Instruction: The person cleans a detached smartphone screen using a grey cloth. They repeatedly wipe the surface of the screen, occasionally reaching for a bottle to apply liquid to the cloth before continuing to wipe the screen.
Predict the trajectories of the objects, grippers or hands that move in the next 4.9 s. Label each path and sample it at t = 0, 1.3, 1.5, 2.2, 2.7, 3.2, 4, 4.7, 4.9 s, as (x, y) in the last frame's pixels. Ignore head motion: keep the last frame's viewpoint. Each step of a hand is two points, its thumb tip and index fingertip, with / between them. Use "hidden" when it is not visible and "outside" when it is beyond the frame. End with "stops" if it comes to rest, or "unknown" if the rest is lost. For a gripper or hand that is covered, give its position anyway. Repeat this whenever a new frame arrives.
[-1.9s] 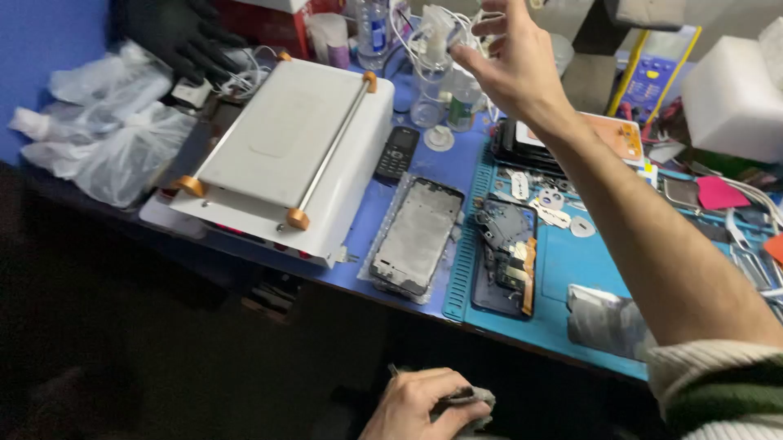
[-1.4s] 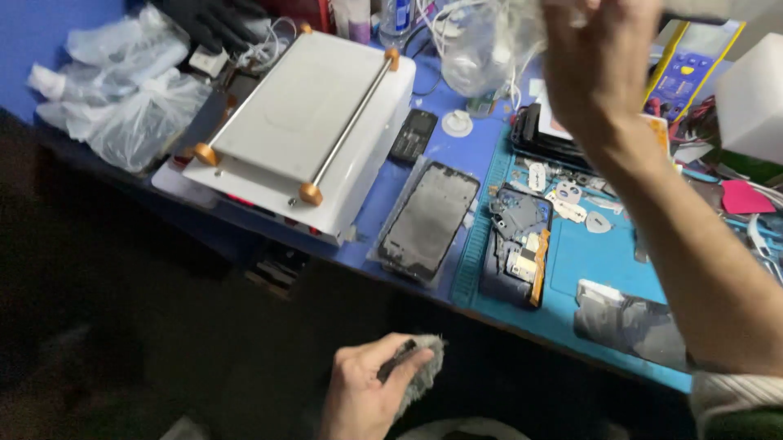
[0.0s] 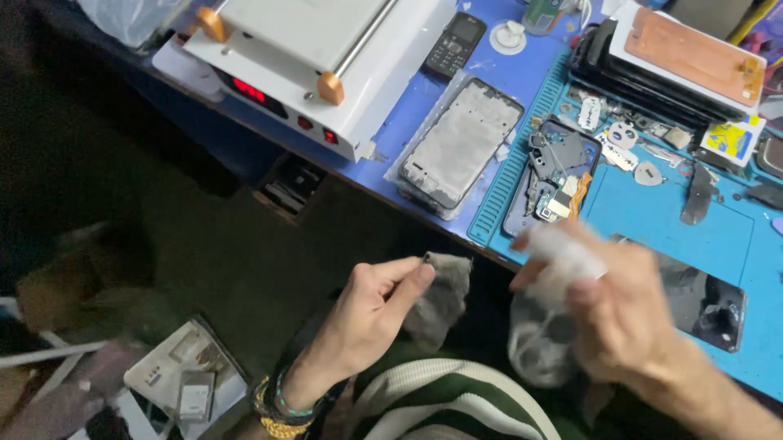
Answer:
grey cleaning cloth: (438, 297) (458, 312) (519, 324) (695, 439) outside (778, 360) outside (725, 324) (738, 325)
clear spray bottle: (548, 312) outside hidden hidden hidden hidden hidden hidden hidden
detached black smartphone screen: (688, 297) (688, 297) (688, 297) (688, 297) (688, 297) (688, 297) (661, 294) (656, 311) (657, 312)
left hand: (428, 273)/(407, 308) (463, 308)/(454, 314) (529, 348)/(522, 342) (693, 407)/(683, 410) (712, 431)/(718, 414) (705, 315)/(706, 277) (682, 333)/(682, 271) (689, 348)/(711, 331) (686, 355)/(709, 336)

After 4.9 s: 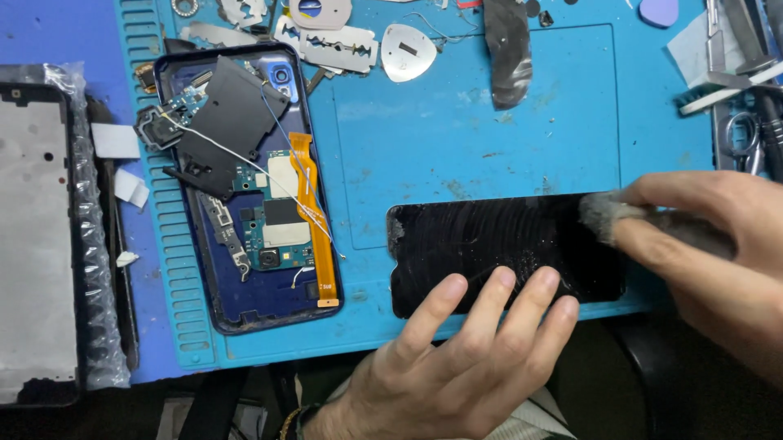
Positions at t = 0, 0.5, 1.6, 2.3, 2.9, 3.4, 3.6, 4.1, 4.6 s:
grey cleaning cloth: (621, 220) (582, 234) (582, 231) (532, 231) (569, 227) (536, 221) (502, 223) (499, 221) (513, 221)
left hand: (549, 326)/(574, 301) (507, 334)/(522, 326) (507, 331)/(522, 321) (505, 327)/(521, 318) stops
right hand: (639, 262)/(604, 233) (614, 265)/(593, 247) (606, 271)/(553, 241) (582, 279)/(534, 243) (586, 271)/(551, 240) (567, 260)/(527, 230) (569, 278)/(504, 234) (561, 265)/(504, 231) (565, 254)/(516, 226)

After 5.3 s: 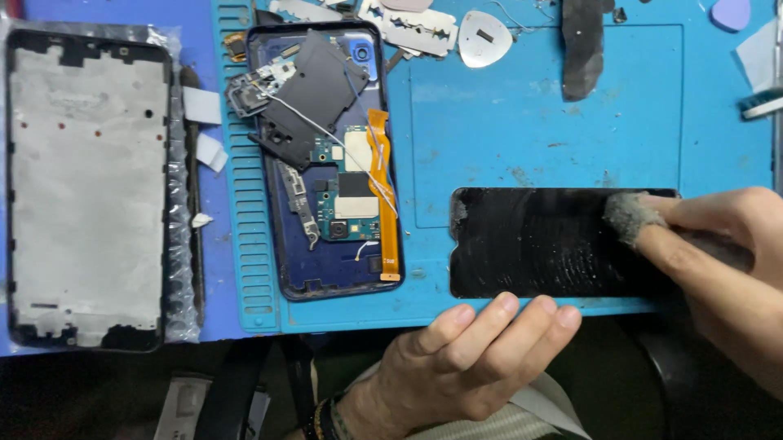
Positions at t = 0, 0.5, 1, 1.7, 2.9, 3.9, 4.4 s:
grey cleaning cloth: (639, 220) (637, 231) (616, 251) (557, 263) (628, 277) (642, 290) (647, 284)
detached black smartphone screen: (565, 243) (560, 239) (560, 237) (562, 235) (565, 231) (562, 225) (559, 219)
left hand: (550, 316)/(576, 307) (546, 322)/(571, 309) (543, 320)/(569, 310) (538, 319)/(570, 306) (539, 315)/(566, 308) (526, 313)/(539, 321) (523, 310)/(537, 319)
right hand: (645, 282)/(614, 234) (652, 281)/(619, 250) (635, 285)/(605, 257) (632, 326)/(582, 268) (633, 321)/(610, 277) (654, 330)/(631, 281) (673, 327)/(640, 294)

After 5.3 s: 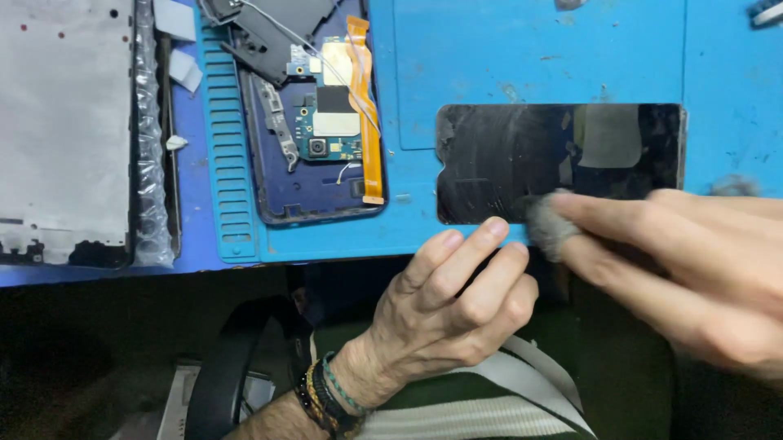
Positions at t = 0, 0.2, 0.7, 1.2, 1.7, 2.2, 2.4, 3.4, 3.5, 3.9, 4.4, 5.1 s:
grey cleaning cloth: (553, 227) (632, 233) (590, 213) (573, 212) (548, 217) (513, 215) (483, 217) (483, 217) (476, 201) (479, 229) (547, 269) (548, 258)
detached black smartphone screen: (560, 164) (565, 169) (561, 164) (544, 160) (536, 160) (527, 160) stops
left hand: (524, 269)/(531, 276) (519, 268)/(529, 273) (519, 269)/(527, 274) (443, 252)/(454, 269) (448, 247)/(447, 265) (441, 249)/(444, 269) (438, 248)/(444, 267) (432, 264)/(432, 282) (431, 262)/(432, 282) (433, 260)/(435, 286) (442, 271)/(440, 294) (451, 273)/(444, 305)
right hand: (611, 268)/(588, 235) (630, 264)/(617, 210) (601, 259)/(576, 224) (569, 258)/(562, 217) (560, 252)/(548, 197) (531, 266)/(510, 235) (523, 256)/(496, 231) (506, 254)/(487, 222) (505, 254)/(476, 221) (509, 265)/(491, 248) (572, 293)/(547, 253) (570, 279)/(537, 254)

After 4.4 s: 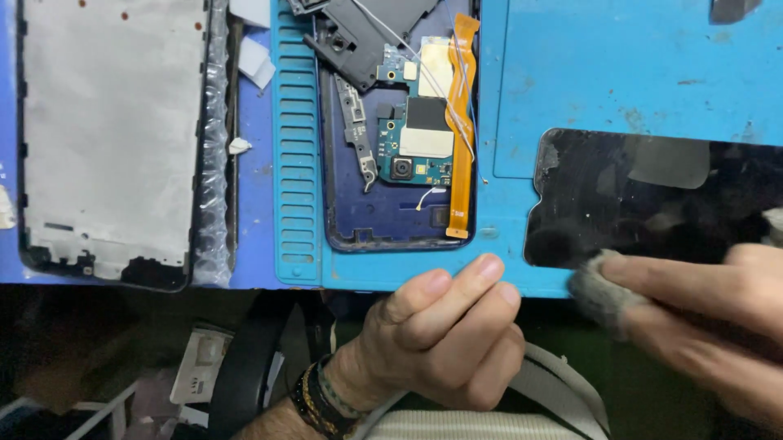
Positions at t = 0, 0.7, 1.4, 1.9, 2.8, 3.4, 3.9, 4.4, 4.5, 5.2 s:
grey cleaning cloth: (604, 295) (607, 282) (634, 276) (617, 269) (607, 247) (567, 220) (555, 241) (585, 284) (563, 242) (580, 253)
detached black smartphone screen: (667, 205) (667, 205) (663, 205) (656, 204) (643, 206) (640, 178) (661, 193) (659, 220) (659, 205) (658, 211)
left hand: (511, 300)/(514, 330) (520, 302)/(517, 342) (515, 292)/(518, 323) (518, 286)/(525, 304) (534, 282)/(548, 274) (539, 291)/(552, 294) (526, 304)/(526, 321) (530, 303)/(528, 337) (535, 306)/(531, 335) (533, 305)/(532, 330)
right hand: (631, 324)/(607, 278) (631, 308)/(594, 277) (655, 319)/(633, 259) (738, 275)/(722, 284) (614, 280)/(613, 234) (603, 264)/(592, 236) (596, 305)/(575, 279) (633, 326)/(607, 276) (600, 289)/(579, 269) (598, 295)/(581, 276)

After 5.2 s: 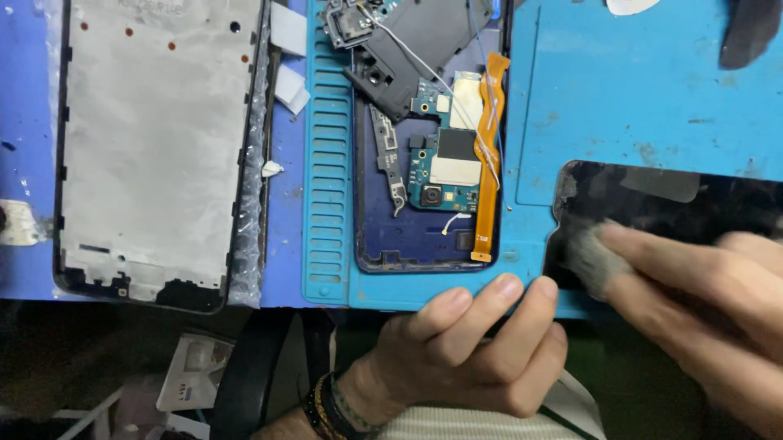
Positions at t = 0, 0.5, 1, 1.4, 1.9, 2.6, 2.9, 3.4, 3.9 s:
grey cleaning cloth: (596, 259) (761, 342) outside outside outside outside outside outside hidden
left hand: (548, 310)/(550, 335) (554, 369)/(565, 391) outside outside outside unknown
right hand: (613, 301)/(598, 282) outside/(693, 429) outside/(620, 358) outside/(549, 406) outside/(606, 426) outside unknown

